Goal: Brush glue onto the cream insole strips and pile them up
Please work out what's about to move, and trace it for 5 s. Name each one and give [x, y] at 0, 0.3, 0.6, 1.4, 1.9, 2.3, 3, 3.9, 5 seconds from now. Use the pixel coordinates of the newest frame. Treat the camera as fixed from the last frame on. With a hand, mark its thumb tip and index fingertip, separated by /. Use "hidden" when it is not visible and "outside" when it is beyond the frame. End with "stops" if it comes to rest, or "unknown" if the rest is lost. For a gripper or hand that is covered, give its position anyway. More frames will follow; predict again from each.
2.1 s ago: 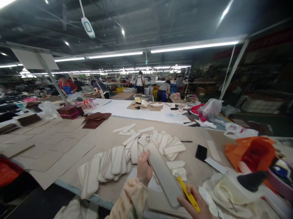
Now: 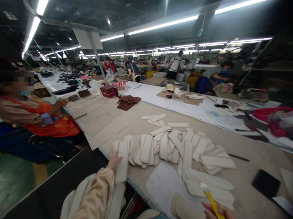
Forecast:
yellow glue brush: hidden [215, 208] outside outside outside outside outside outside outside
cream insole strip with beige backing: [122, 162] [125, 152] [135, 148] [148, 154] stops
left hand: [124, 155]/[121, 150] [122, 149]/[122, 145] [130, 146]/[127, 143] [181, 212]/[186, 198] stops

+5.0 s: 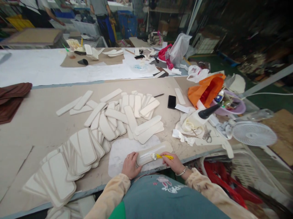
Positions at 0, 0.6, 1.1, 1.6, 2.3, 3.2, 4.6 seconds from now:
yellow glue brush: [163, 157] [165, 157] [170, 151] [156, 154] [177, 149] [174, 148] hidden
right hand: [163, 157]/[160, 156] [167, 157]/[164, 156] [171, 152]/[167, 151] [157, 154]/[153, 153] [177, 148]/[174, 147] [174, 148]/[170, 148] unknown

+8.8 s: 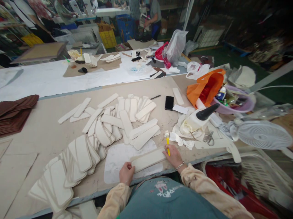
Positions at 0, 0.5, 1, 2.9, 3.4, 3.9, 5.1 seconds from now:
yellow glue brush: [168, 144] [171, 149] [169, 151] hidden hidden [219, 183] [190, 158]
beige backing strip: [149, 159] [154, 166] [158, 188] hidden hidden outside outside
cream insole strip: [149, 160] [148, 157] [144, 152] hidden hidden [182, 159] [155, 159]
left hand: [133, 167]/[132, 167] [137, 155]/[135, 154] [121, 138]/[121, 135] unknown
right hand: [166, 151]/[166, 149] [167, 157]/[171, 154] [162, 161]/[169, 156] unknown

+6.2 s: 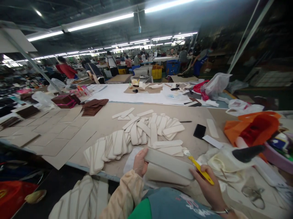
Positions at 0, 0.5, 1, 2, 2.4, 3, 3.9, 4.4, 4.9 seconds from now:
yellow glue brush: [200, 168] [189, 165] [169, 157] [165, 148] [171, 155] [184, 173] [164, 174] [173, 175] [192, 180]
beige backing strip: [168, 164] [162, 166] [150, 167] [95, 140] [101, 153] stops
cream insole strip: [168, 164] [162, 166] [150, 167] [95, 140] [101, 153] stops
left hand: [148, 149]/[149, 150] [138, 154]/[140, 157] [129, 165]/[133, 164] [90, 142]/[92, 141] [98, 160]/[96, 159] unknown
right hand: [193, 172]/[202, 173] [182, 169]/[190, 169] [164, 160]/[172, 160] [161, 151]/[166, 151] [166, 157]/[171, 158] [184, 174]/[183, 172] [164, 175]/[161, 175] [173, 175]/[171, 175] [190, 180]/[188, 178]

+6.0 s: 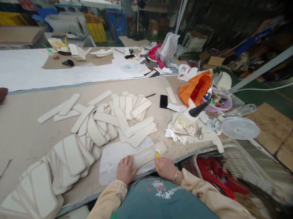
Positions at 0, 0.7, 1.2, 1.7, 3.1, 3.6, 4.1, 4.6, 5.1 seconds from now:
yellow glue brush: [157, 156] [154, 159] [164, 155] [172, 149] [149, 160] [170, 150] [159, 160] [185, 156] [186, 158]
left hand: [136, 167]/[133, 156] [137, 169]/[133, 156] [137, 168]/[133, 156] [137, 167]/[133, 156] [137, 168]/[133, 156] [137, 167]/[134, 156] [137, 168]/[134, 156] [137, 148]/[135, 144] [137, 140]/[137, 137]
right hand: [157, 164]/[156, 163] [155, 160]/[152, 161] [163, 158]/[159, 158] [171, 151]/[167, 150] [149, 160]/[145, 160] [169, 151]/[166, 150] [161, 162]/[156, 161] [185, 158]/[180, 155] [186, 161]/[182, 157]

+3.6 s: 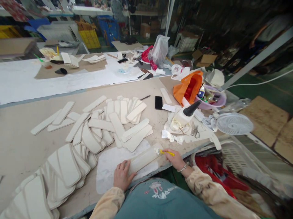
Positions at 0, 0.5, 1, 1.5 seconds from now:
yellow glue brush: [166, 152] [155, 163] [180, 157] [181, 159]
left hand: [134, 173]/[130, 161] [134, 173]/[131, 161] [133, 153]/[131, 148] [133, 144]/[133, 142]
right hand: [165, 153]/[162, 153] [156, 166]/[152, 165] [180, 160]/[176, 156] [181, 163]/[178, 158]

